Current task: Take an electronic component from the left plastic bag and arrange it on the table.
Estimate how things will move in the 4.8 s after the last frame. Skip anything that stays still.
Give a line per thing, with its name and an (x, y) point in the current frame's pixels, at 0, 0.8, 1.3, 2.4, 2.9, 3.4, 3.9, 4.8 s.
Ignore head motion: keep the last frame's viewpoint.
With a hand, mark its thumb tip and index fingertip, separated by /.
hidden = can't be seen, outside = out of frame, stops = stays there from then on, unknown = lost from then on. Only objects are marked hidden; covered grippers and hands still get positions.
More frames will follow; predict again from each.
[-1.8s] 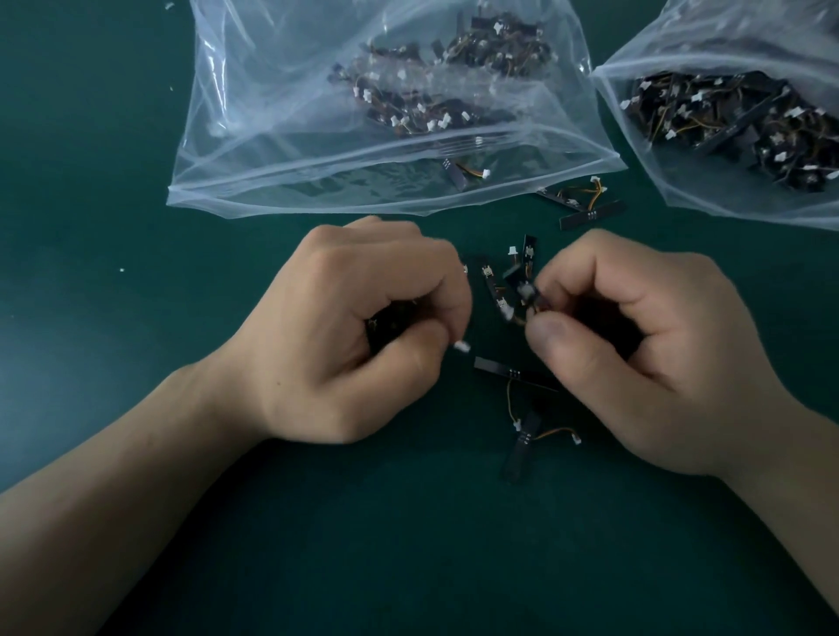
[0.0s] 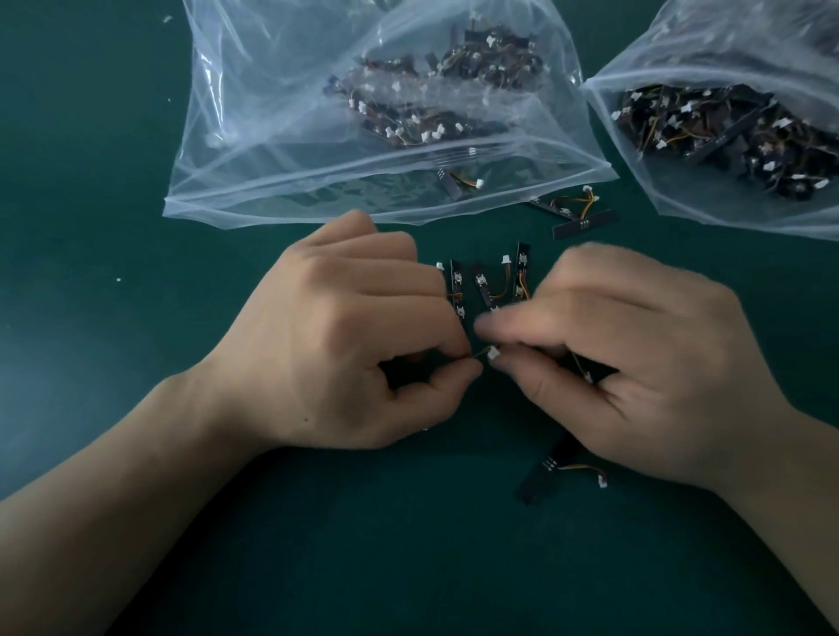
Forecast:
black circuit strip with orange wires: (480, 354) (482, 337) (455, 359) (433, 409) (423, 420) (429, 394) (432, 393) (425, 390)
right hand: (505, 325)/(490, 320) (499, 323)/(511, 328) (472, 351)/(476, 356) (441, 399)/(473, 396) (429, 402)/(465, 403) (435, 389)/(478, 390) (447, 415)/(453, 372) (571, 319)/(574, 331)

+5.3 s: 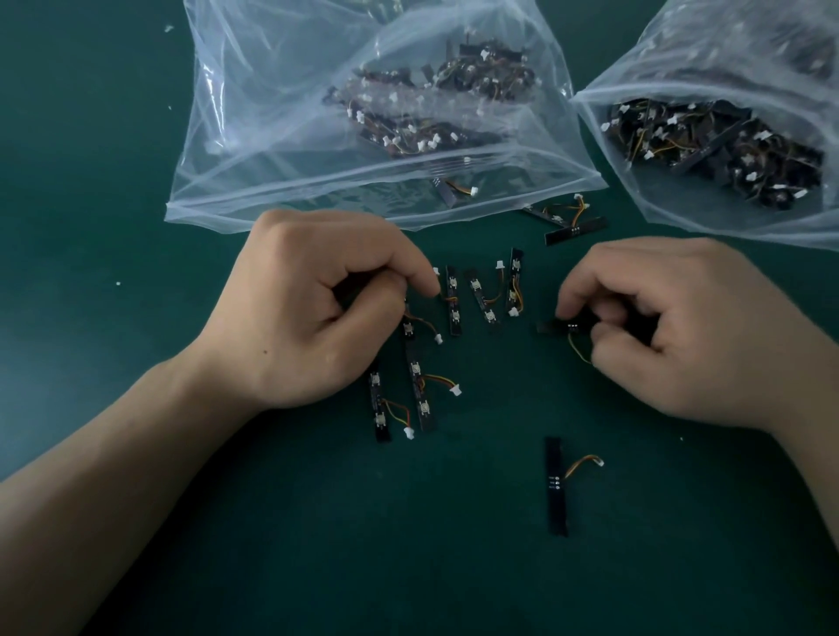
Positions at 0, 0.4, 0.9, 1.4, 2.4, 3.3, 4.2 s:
black circuit strip with orange wires: (570, 327) (529, 343) (484, 312) (480, 304) (495, 323) (489, 344) (472, 385)
left hand: (380, 272)/(427, 287) (379, 270)/(426, 286) (449, 308)/(431, 316) (449, 292)/(440, 264) unknown
right hand: (606, 334)/(568, 322) (564, 324)/(559, 328) (536, 289)/(522, 306) (515, 304)/(505, 312) (515, 303)/(509, 309) (526, 309)/(529, 325) (496, 361)/(513, 371)

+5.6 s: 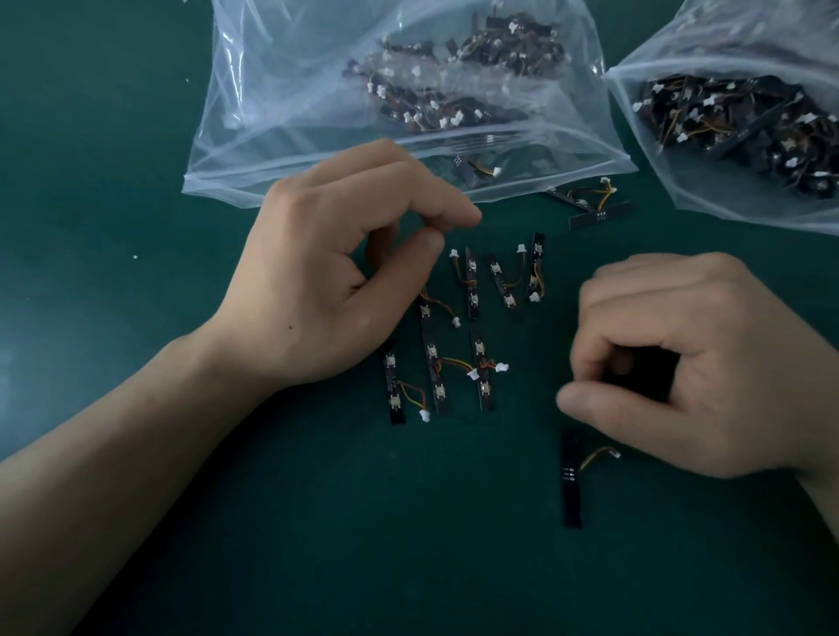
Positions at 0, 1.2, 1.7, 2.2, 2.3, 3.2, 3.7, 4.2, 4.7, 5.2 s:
black circuit strip with orange wires: (570, 477) (529, 349) (514, 339) (553, 338) (557, 343) (527, 364) stops
black circuit strip with orange wires: (600, 215) (600, 215) (600, 215) (600, 215) (600, 215) (600, 215) (600, 215) (600, 215) (592, 217) (629, 239)
left hand: (415, 231)/(450, 223) (456, 242)/(474, 207) (497, 303)/(484, 292) (464, 263)/(449, 265) (449, 244)/(438, 244) (458, 243)/(450, 243) (460, 237)/(454, 238) (460, 241)/(453, 239) (459, 241)/(453, 238) (463, 251)/(460, 247)
right hand: (552, 392)/(602, 399) (553, 336)/(563, 345) (531, 321)/(533, 327) (565, 314)/(570, 325) (562, 326)/(572, 335) (580, 337)/(539, 328) (547, 392)/(517, 353) (573, 308)/(563, 288) (612, 243)/(580, 193) (607, 247)/(587, 240)

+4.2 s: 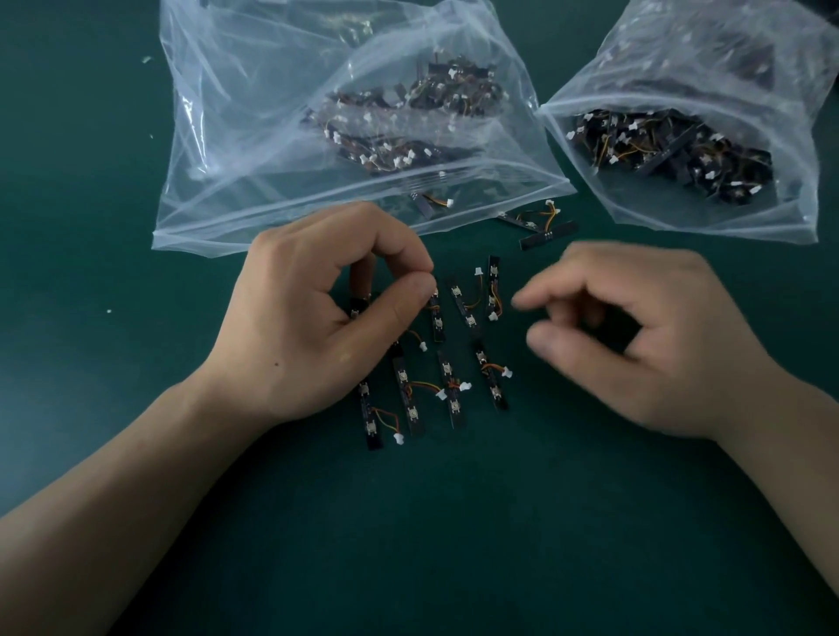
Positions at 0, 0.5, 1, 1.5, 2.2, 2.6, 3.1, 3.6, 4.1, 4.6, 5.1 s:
black circuit strip with orange wires: (548, 236) (539, 239) (573, 257) (552, 270) (557, 313) (533, 351) (522, 359) stops
left hand: (419, 273)/(412, 271) (418, 273)/(412, 270) (422, 281)/(419, 279) (420, 284)/(417, 282) (417, 283)/(413, 282) (413, 283)/(410, 282) (413, 281)/(409, 279) (413, 282)/(410, 284) (413, 283)/(410, 285) (409, 279)/(409, 278) (378, 265)/(375, 281)
right hand: (527, 325)/(518, 307) (561, 260)/(528, 217) (556, 265)/(538, 259) (551, 272)/(538, 270) (573, 314)/(565, 317) (610, 334)/(630, 344) (533, 381)/(519, 337) (532, 320)/(492, 291) (533, 311)/(492, 295) (529, 316)/(495, 298) (581, 249)/(545, 228)

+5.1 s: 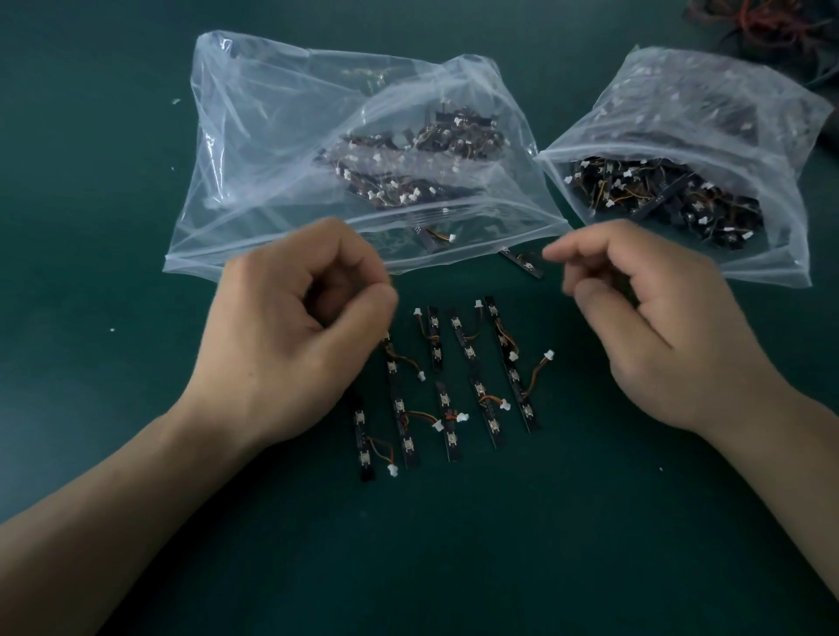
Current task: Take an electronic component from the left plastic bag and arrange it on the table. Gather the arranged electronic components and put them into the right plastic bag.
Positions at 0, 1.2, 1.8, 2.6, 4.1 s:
black circuit strip with orange wires: (522, 395) (522, 395) (522, 395) (522, 395) (516, 417)
left hand: (379, 292)/(375, 308) (323, 285)/(285, 318) (352, 322)/(315, 337) (333, 434)/(341, 371) (336, 446)/(421, 404)
right hand: (578, 285)/(543, 263) (575, 289)/(533, 292) (555, 315)/(532, 299) (533, 373)/(502, 314) (510, 380)/(504, 312)

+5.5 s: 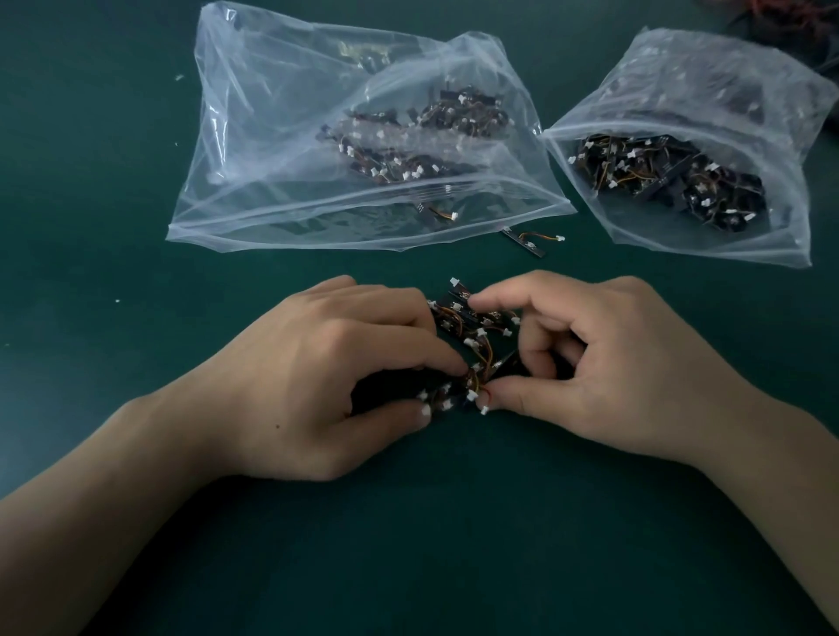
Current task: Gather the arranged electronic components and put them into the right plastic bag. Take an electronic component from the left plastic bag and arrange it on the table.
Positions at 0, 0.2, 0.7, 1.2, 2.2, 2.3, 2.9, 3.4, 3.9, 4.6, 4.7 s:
black circuit strip with orange wires: (522, 241) (522, 241) (522, 241) (522, 241) (522, 241) (522, 241) (522, 241) (525, 240) (526, 241) (482, 289) (481, 283)
bunch of wired black circuit strips: (468, 349) (471, 342) (473, 346) (467, 342) (633, 191) (635, 193) (630, 178) (637, 184) stops
left hand: (427, 407)/(463, 371) (419, 373)/(461, 364) (427, 333)/(431, 305) (425, 327)/(444, 312) (417, 329)/(441, 296) (417, 333)/(440, 298) (420, 336)/(440, 307) (418, 328)/(432, 268) (447, 268)/(379, 220) (456, 254)/(418, 200) (462, 270)/(416, 221)
right hand: (483, 405)/(463, 309) (476, 404)/(484, 261) (462, 372)/(467, 329) (470, 346)/(490, 337) (620, 203)/(657, 186) (628, 206)/(664, 174) (619, 233)/(636, 205) (515, 261)/(518, 243) (527, 249)/(535, 235) (496, 298)/(515, 306) (492, 292)/(517, 306)

